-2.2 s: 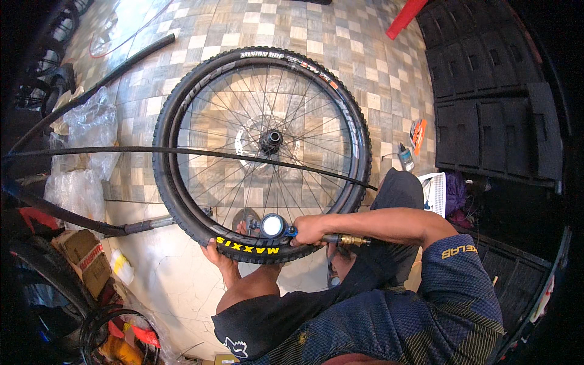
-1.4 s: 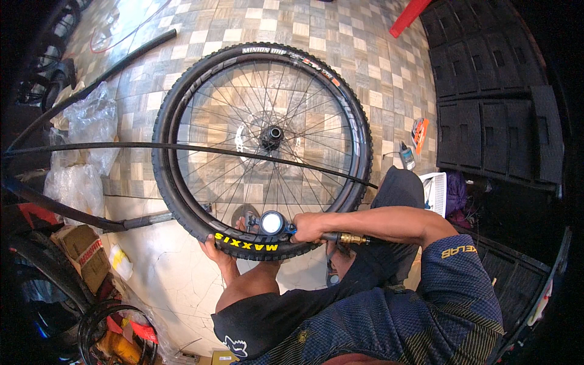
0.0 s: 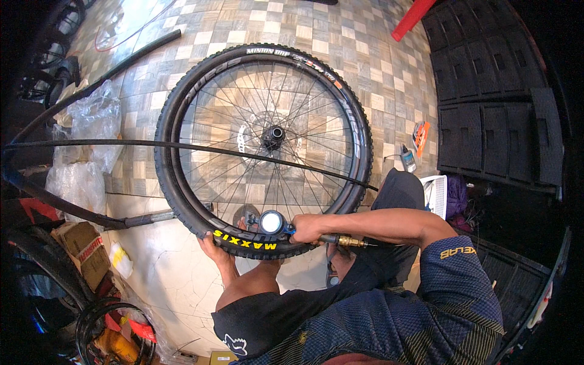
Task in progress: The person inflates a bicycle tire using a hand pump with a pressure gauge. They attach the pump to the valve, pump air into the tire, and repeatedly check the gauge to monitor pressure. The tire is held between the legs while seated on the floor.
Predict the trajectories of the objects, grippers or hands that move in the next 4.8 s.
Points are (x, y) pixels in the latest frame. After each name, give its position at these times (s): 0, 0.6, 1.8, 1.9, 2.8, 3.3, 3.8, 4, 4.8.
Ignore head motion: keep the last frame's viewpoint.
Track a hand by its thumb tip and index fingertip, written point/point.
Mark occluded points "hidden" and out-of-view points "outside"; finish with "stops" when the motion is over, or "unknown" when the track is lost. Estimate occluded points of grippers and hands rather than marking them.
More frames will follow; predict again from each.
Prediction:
blue tire inflator with pressure gauge and hose: (285, 227) (285, 227) (283, 227) (283, 227) (283, 227) (282, 229) (282, 228) (282, 228) (319, 208)
right hand: (293, 241)/(304, 240) (293, 242)/(306, 241) (293, 241)/(305, 241) (293, 242)/(305, 241) (291, 242)/(303, 241) (291, 245)/(301, 243) (289, 243)/(302, 242) (289, 243)/(303, 242) (321, 231)/(323, 226)

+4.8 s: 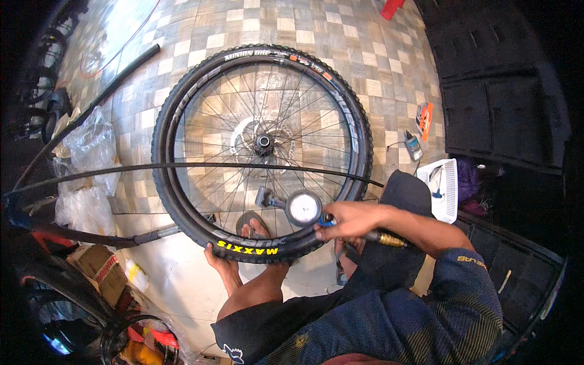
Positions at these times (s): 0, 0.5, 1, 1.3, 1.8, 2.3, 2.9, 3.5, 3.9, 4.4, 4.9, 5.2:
bicycle wheel with black Maxxis tire: (263, 151) (261, 153) (262, 154) (261, 154) (254, 152) (252, 159) hidden hidden (257, 152) (256, 150) (263, 147) (272, 166)
blue tire inflator with pressure gauge and hose: (315, 214) (320, 237) (315, 242) (316, 240) (323, 236) (331, 212) (333, 212) (332, 212) (332, 208) (331, 206) (354, 160) (343, 133)
left hand: (206, 245)/(214, 232) (198, 241)/(208, 231) (199, 243)/(210, 234) (198, 244)/(209, 235) (186, 263)/(187, 250) (177, 293)/(166, 270) unknown
right hand: (318, 238)/(322, 231) (331, 254)/(328, 231) (329, 256)/(324, 229) (329, 256)/(326, 229) (331, 255)/(325, 232) (334, 240)/(324, 217) (337, 240)/(329, 218) (337, 238)/(329, 217) (338, 234)/(334, 218) (338, 230)/(333, 214) (358, 184)/(360, 158) (342, 158)/(345, 150)

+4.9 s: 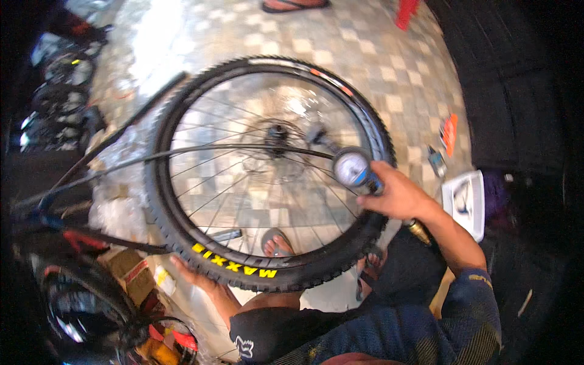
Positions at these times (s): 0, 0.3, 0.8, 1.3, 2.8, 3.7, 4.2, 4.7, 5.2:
bicycle wheel with black Maxxis tire: (272, 164) (270, 180) (340, 186) (318, 75) (222, 207) (235, 207) (235, 210) stops
blue tire inflator with pressure gauge and hose: (359, 175) (355, 149) (559, 190) hidden (320, 292) stops
left hand: (172, 257)/(182, 238) (186, 229)/(162, 218) (287, 192)/(315, 169) (242, 60)/(175, 23) (193, 282)/(198, 280) (208, 283)/(214, 278) (202, 296)/(207, 287) stops
right hand: (362, 200)/(367, 173) (354, 176)/(359, 168) (545, 191)/(545, 169) (534, 296)/(539, 270) (329, 308)/(316, 292) (329, 306)/(319, 289) (327, 304)/(315, 288) (329, 303)/(324, 288) (329, 303)/(324, 288)

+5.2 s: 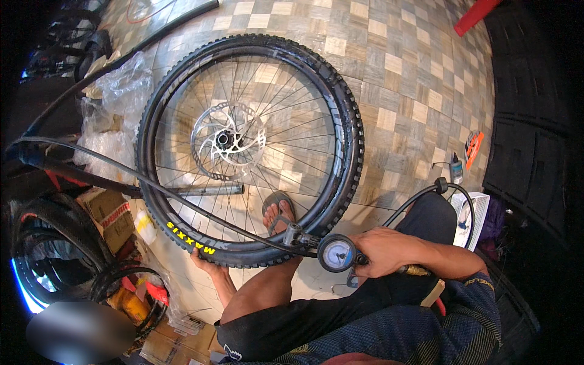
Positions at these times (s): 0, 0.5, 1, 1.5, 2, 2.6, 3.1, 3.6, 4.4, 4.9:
blue tire inflator with pressure gauge and hose: (343, 255) (342, 254) (344, 252) (348, 248) (353, 246) (353, 245) (357, 243) (356, 244) (348, 251) (345, 252)
right hand: (358, 269)/(350, 251) (358, 269)/(351, 250) (358, 268)/(351, 248) (363, 266)/(354, 245) (365, 265)/(355, 242) (365, 265)/(356, 241) (367, 263)/(358, 242) (367, 263)/(357, 243) stops

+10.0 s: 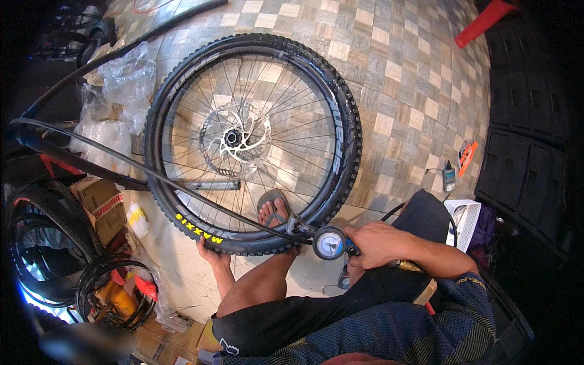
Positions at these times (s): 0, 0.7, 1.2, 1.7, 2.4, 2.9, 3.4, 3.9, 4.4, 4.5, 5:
blue tire inflator with pressure gauge and hose: (335, 245) (335, 248) (341, 256) (335, 256) (334, 255) (335, 250) (336, 247) (337, 246) stops
left hand: (200, 237)/(205, 227) (187, 235)/(198, 223) (182, 230)/(192, 221) (180, 232)/(190, 221) (182, 231)/(191, 220) (184, 230)/(193, 221) (184, 230)/(192, 221) (185, 229)/(193, 222) (190, 230)/(201, 222) (191, 230)/(201, 222) (198, 234)/(206, 226)
right hand: (353, 262)/(354, 240) (355, 263)/(354, 239) (357, 273)/(357, 243) (354, 274)/(355, 244) (354, 273)/(357, 241) (356, 268)/(359, 240) (356, 263)/(361, 238) stops

